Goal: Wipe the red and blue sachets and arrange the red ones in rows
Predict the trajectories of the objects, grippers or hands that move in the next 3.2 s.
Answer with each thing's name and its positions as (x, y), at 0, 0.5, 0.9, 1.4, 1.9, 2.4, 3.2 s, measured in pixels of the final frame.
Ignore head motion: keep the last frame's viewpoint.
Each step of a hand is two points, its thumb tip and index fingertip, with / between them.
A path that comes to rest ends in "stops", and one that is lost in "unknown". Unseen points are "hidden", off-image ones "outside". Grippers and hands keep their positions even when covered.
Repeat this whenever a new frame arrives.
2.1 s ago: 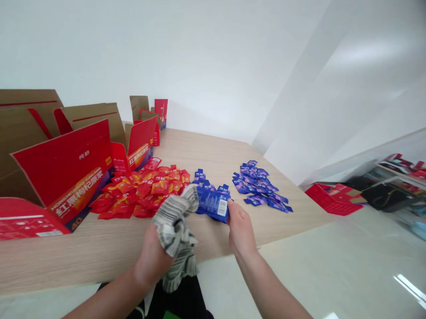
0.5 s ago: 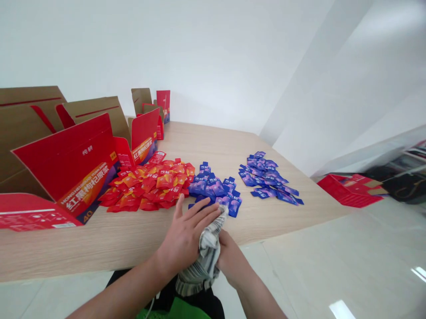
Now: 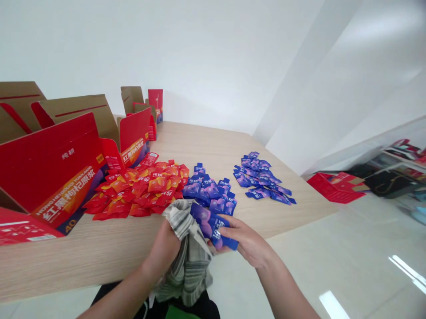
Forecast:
grey striped cloth: (188, 253) (188, 253) (183, 253) (182, 252) (183, 256) (218, 264) hidden
blue sachet: (213, 227) (210, 188) stops
blue sachet: (257, 193) (257, 193) (256, 192) (257, 202) (262, 214) (232, 218) (227, 234)
left hand: (193, 222)/(192, 213) (191, 223)/(192, 214) (184, 225)/(182, 220) (182, 225)/(182, 218) (184, 225)/(181, 220) (226, 237)/(224, 229) unknown
right hand: (213, 232)/(208, 229) (216, 178)/(219, 176) (250, 194)/(250, 190) (255, 213)/(252, 205) (260, 222)/(254, 220) (238, 216)/(228, 214) (227, 215)/(222, 209)

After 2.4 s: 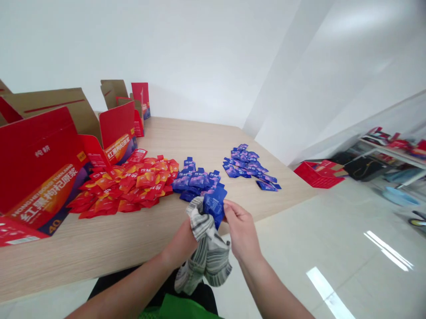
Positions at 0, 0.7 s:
blue sachet: (215, 204) (209, 218)
right hand: (222, 202)/(215, 202) (212, 203)/(208, 198)

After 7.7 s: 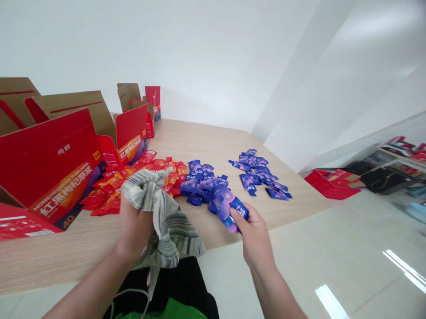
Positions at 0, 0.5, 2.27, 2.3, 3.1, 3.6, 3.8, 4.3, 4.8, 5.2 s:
grey striped cloth: (162, 220) (167, 214) (188, 225) (187, 223) (193, 247) (174, 231) (170, 230) (170, 231) (188, 244) (209, 258)
blue sachet: (228, 208) (215, 185) hidden hidden hidden hidden hidden hidden hidden hidden
blue sachet: (248, 183) (248, 183) (225, 234) (223, 234) (219, 194) (218, 182) (217, 181) hidden hidden hidden
blue sachet: (278, 194) (278, 194) (278, 194) (278, 194) (278, 194) (278, 194) (273, 190) (264, 207) (261, 211) (225, 232)
left hand: (157, 186)/(159, 180) (166, 227)/(176, 216) (202, 231)/(194, 207) (204, 233)/(199, 211) (200, 238)/(208, 232) (179, 226)/(184, 219) (174, 222)/(181, 217) (172, 219)/(175, 214) unknown
right hand: (229, 206)/(229, 205) (220, 187)/(221, 184) (228, 215)/(213, 213) (227, 216)/(213, 213) unknown

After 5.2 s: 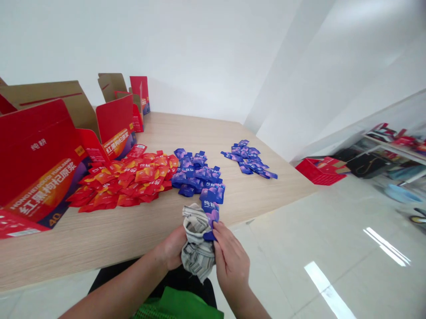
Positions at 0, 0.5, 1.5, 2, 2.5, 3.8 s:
grey striped cloth: (198, 244) (198, 249) (201, 246) (153, 215) (153, 219) (159, 208)
blue sachet: (210, 218) (220, 231) (214, 221) (199, 172) (202, 171) hidden
blue sachet: (246, 168) (246, 168) (246, 168) (246, 168) (243, 168) (227, 194)
left hand: (210, 222)/(219, 230) (212, 239)/(216, 228) (220, 228)/(222, 224) (161, 209)/(158, 206) (163, 216)/(161, 210) (174, 206)/(176, 199)
right hand: (214, 247)/(208, 232) (223, 213)/(211, 210) (220, 206)/(211, 201) (208, 160)/(201, 165) (241, 171)/(241, 167) (229, 189)/(224, 187)

